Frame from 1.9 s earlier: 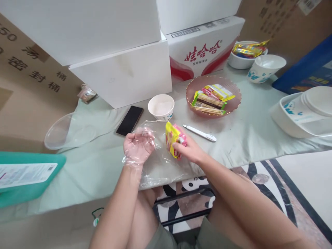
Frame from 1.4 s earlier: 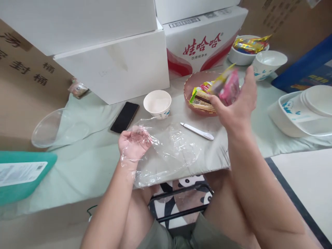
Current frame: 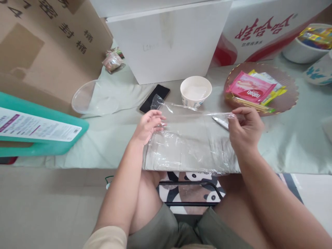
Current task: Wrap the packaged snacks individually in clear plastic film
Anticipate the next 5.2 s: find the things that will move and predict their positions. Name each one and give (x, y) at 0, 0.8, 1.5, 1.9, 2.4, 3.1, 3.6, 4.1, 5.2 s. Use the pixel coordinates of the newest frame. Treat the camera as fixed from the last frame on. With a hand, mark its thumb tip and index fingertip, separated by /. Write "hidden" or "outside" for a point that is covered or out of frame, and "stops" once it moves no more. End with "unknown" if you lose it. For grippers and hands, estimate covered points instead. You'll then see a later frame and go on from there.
clear plastic film sheet: (191, 138) (195, 138) (190, 136) (191, 134) (199, 138) (201, 133) (199, 135) (203, 189) (187, 151)
left hand: (164, 120)/(161, 116) (168, 121)/(161, 119) (159, 114)/(153, 113) (164, 120)/(162, 117) (163, 121)/(162, 118) (157, 117)/(159, 117) (162, 125)/(162, 115) (168, 128)/(171, 114) (179, 132)/(179, 132)
right hand: (229, 113)/(232, 114) (226, 123)/(231, 113) (214, 129)/(220, 117) (220, 121)/(222, 123) (225, 123)/(227, 122) (232, 121)/(235, 120) (258, 116)/(250, 114) (184, 150)/(189, 150) (201, 131)/(203, 129)

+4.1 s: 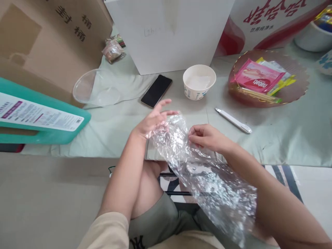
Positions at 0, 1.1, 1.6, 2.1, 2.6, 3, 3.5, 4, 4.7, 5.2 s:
clear plastic film sheet: (202, 176) (188, 141) (180, 133) (187, 132) (178, 126) (184, 130) (190, 124) (187, 123) (190, 122) (192, 124)
left hand: (169, 117)/(172, 104) (181, 122)/(180, 121) (177, 115)/(175, 113) (180, 113)/(175, 114) (173, 105)/(169, 109) (183, 115)/(179, 115) (176, 114)/(177, 114) (169, 105)/(174, 112) (177, 112)/(176, 102) (177, 116)/(177, 114)
right hand: (185, 140)/(190, 140) (202, 120)/(205, 120) (207, 126)/(202, 111) (204, 118)/(205, 115) (196, 125)/(199, 110) (200, 117)/(205, 115) (212, 113)/(216, 115) (201, 118)/(205, 109) (198, 117)/(201, 120) (205, 115)/(203, 114)

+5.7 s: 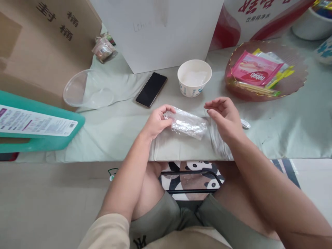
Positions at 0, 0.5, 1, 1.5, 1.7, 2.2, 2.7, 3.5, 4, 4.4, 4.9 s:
clear plastic film sheet: (187, 123) (190, 121) (185, 122) (212, 55) (187, 83) hidden hidden hidden (194, 79) stops
clear plastic film sheet: (104, 49) (104, 49) (104, 49) (104, 49) (104, 49) (104, 49) (104, 49) (114, 72) (132, 83) (204, 106) (178, 108)
beige biscuit packets: (104, 50) (104, 50) (104, 50) (104, 50) (104, 50) (104, 50) (104, 50) (114, 72) (132, 84) (204, 107) (178, 109)
white utility knife: (244, 124) (244, 124) (244, 124) (244, 124) (244, 124) (244, 124) hidden hidden hidden hidden (225, 114)
left hand: (174, 123)/(175, 114) (190, 127)/(191, 115) (187, 119)/(185, 114) (178, 105)/(176, 108) (175, 104)/(174, 107) (148, 98)/(148, 102) (107, 90)/(116, 103) (113, 94)/(115, 98) (110, 90)/(121, 100) (171, 98)/(174, 99) (180, 107)/(167, 96)
right hand: (206, 112)/(212, 105) (189, 127)/(184, 128) (189, 123)/(191, 121) (212, 71)/(212, 70) (188, 82)/(189, 78) (164, 78)/(167, 78) (100, 62)/(96, 58) (111, 83)/(109, 71) (130, 96)/(121, 77) (215, 102)/(189, 98) (225, 114)/(228, 107)

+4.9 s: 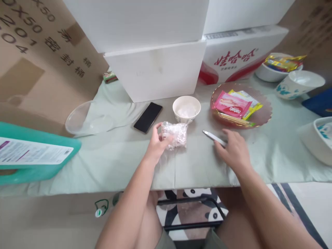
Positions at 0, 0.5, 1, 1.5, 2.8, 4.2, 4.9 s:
clear plastic film sheet: (174, 134) (179, 131) (173, 131) (172, 131) (174, 140) (181, 159) (178, 159)
beige biscuit packets: (174, 135) (179, 131) (173, 131) (173, 132) (178, 143) (182, 147) (183, 144)
white utility knife: (216, 139) (194, 139) (204, 138) (217, 132) (226, 135) stops
left hand: (175, 135)/(164, 124) (181, 137)/(170, 119) (175, 135)/(164, 120) (169, 136)/(166, 129) (162, 131)/(160, 134) (164, 151)/(157, 142) (165, 131)/(162, 134)
right hand: (216, 140)/(218, 133) (197, 142)/(191, 141) (209, 141)/(204, 139) (220, 135)/(219, 132) (193, 140)/(185, 136) (211, 151)/(213, 136) (185, 153)/(177, 133)

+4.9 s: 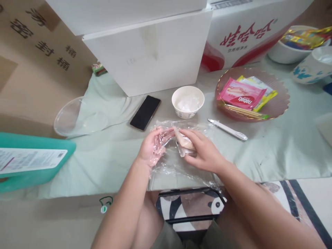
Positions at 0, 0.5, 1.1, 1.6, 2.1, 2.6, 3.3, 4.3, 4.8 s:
clear plastic film sheet: (179, 159) (193, 151) (190, 148) (183, 157) (187, 166) (185, 165) (188, 168) (189, 151) (178, 149)
beige biscuit packets: (185, 142) (224, 128) (280, 99) stops
left hand: (164, 129)/(160, 132) (162, 126)/(158, 131) (165, 125)/(161, 128) (155, 138)/(155, 130) (168, 135)/(166, 132) (167, 135)/(163, 128) (169, 136)/(163, 125) (159, 131)/(151, 129) (154, 124)/(146, 121)
right hand: (187, 152)/(177, 131) (241, 122)/(218, 115) (259, 119)/(267, 99) (206, 129)/(209, 113) (197, 130)/(194, 127) (200, 132)/(199, 125) (203, 130)/(202, 136) (244, 143)/(237, 116) (196, 146)/(192, 146)

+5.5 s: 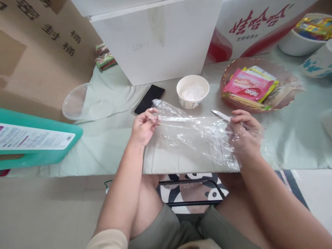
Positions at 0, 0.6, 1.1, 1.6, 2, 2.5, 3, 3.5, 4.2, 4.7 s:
clear plastic film sheet: (197, 137) (204, 136) (201, 148) (189, 143) (189, 132) (188, 131) (190, 142) (186, 141) (191, 125) (192, 132)
left hand: (160, 118)/(151, 122) (155, 115)/(158, 117) (165, 137)/(171, 121) (159, 126)/(155, 104) (184, 129)/(187, 121) (187, 129)/(186, 125) (178, 126)/(178, 127) (173, 118)/(175, 124) (185, 130)/(182, 124) (178, 127)/(176, 125)
right hand: (231, 120)/(231, 123) (240, 121)/(241, 125) (254, 118)/(248, 119) (188, 139)/(192, 137) (194, 126)/(200, 126) (198, 125)/(201, 126) (202, 128)/(204, 133) (208, 131)/(204, 134) (200, 127)/(205, 130) (204, 127)/(204, 125)

